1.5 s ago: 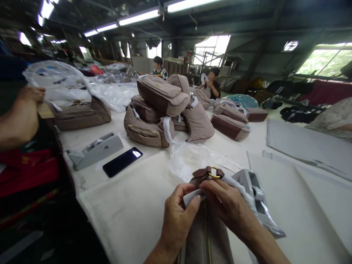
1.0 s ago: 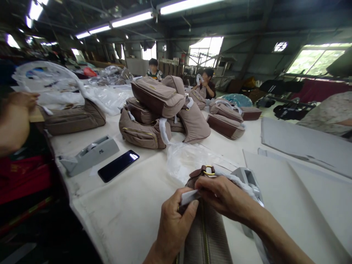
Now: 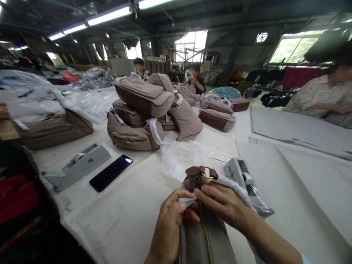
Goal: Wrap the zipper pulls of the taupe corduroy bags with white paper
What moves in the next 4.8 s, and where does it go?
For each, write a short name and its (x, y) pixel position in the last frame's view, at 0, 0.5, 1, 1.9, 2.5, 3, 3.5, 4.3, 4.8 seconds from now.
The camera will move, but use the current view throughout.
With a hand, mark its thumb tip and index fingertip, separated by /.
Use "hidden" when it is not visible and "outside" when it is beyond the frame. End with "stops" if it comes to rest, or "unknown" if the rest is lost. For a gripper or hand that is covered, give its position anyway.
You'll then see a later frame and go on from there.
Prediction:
taupe corduroy bag: (203, 229) (207, 232) (212, 229) (213, 232) (203, 231) (202, 231) (196, 234) (189, 228) (192, 234)
white paper piece: (188, 201) (188, 198) (193, 198) (193, 200) (190, 203) (190, 201) (194, 205) (196, 211) (198, 215)
left hand: (185, 197)/(190, 195) (195, 197)/(190, 206) (199, 202)/(193, 203) (198, 203)/(195, 213) (196, 201)/(198, 211) (194, 200)/(195, 210) (192, 209)/(198, 217) (196, 212)/(204, 224) (202, 212)/(209, 223)
right hand: (205, 201)/(194, 193) (207, 212)/(195, 203) (268, 198)/(265, 206) (307, 230)/(298, 233) (194, 202)/(203, 215) (193, 199)/(204, 211) (195, 206)/(201, 215) (206, 197)/(208, 222) (209, 197)/(207, 209)

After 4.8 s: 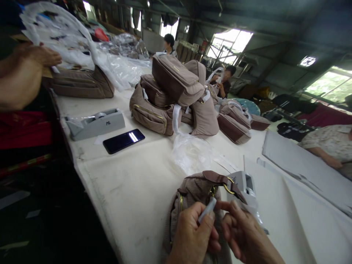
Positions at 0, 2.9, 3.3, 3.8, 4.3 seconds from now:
taupe corduroy bag: (199, 224) (198, 215) (198, 218) (202, 225) (201, 229)
white paper piece: hidden hidden (169, 196) (157, 199) (166, 199)
left hand: (217, 209)/(216, 220) (175, 198)/(178, 199) (169, 190)/(172, 198) (161, 199)/(160, 205) (168, 201)/(165, 209)

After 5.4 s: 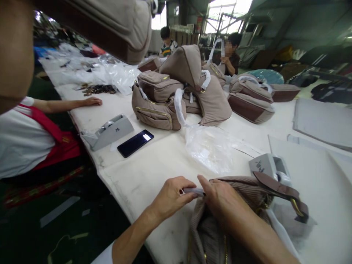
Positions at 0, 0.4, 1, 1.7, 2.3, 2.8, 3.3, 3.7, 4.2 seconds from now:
taupe corduroy bag: (231, 224) (231, 222) (232, 221) (235, 218) (217, 215) (219, 217) (216, 214) (216, 214) (224, 222)
white paper piece: (193, 191) (196, 189) (201, 184) (201, 186) (179, 190) (187, 188) (184, 185) (185, 187) (192, 193)
left hand: (197, 194)/(200, 190) (199, 189)/(199, 188) (209, 186)/(210, 184) (203, 184)/(203, 182) (181, 188)/(180, 190) (187, 188)/(189, 189) (188, 187)/(189, 188) (188, 190)/(189, 187) (194, 197)/(193, 193)
right hand: (210, 195)/(198, 184) (216, 180)/(205, 167) (213, 186)/(202, 175) (210, 184)/(204, 181) (189, 185)/(187, 192) (190, 187)/(187, 184) (192, 184)/(193, 190) (195, 185)/(193, 192) (207, 199)/(202, 206)

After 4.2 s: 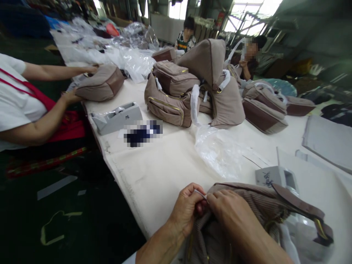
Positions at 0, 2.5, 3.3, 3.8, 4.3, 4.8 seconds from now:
taupe corduroy bag: (234, 229) (236, 231) (256, 251) (251, 249) (254, 255) (257, 259)
white paper piece: (201, 194) (209, 202) (222, 223) (221, 220) (228, 222) (231, 225)
left hand: (205, 198)/(203, 194) (212, 202)/(200, 212) (231, 222)/(226, 234) (230, 220)/(228, 233) (233, 220)/(228, 231) (238, 226)/(232, 241)
right hand: (216, 203)/(210, 209) (308, 252)/outside (225, 222)/(233, 243) (226, 218)/(235, 237) (233, 232)/(234, 240) (234, 225)/(235, 244)

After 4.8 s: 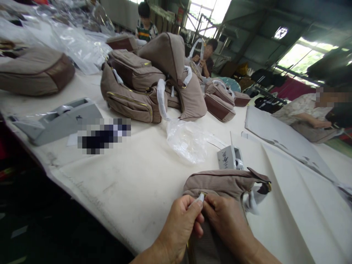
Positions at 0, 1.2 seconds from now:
taupe corduroy bag: (217, 216) (207, 214)
white paper piece: (199, 199) (181, 202)
left hand: (203, 198)/(201, 211) (186, 201)/(186, 209)
right hand: (202, 199)/(203, 213) (188, 198)/(188, 196)

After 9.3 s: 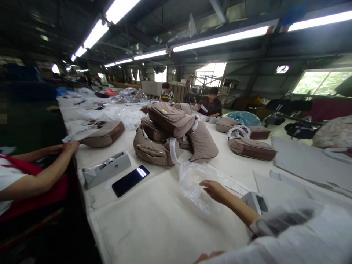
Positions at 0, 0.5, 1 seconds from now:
right hand: (204, 188)/(199, 185) (207, 181)/(210, 188) (249, 230)/(241, 227)

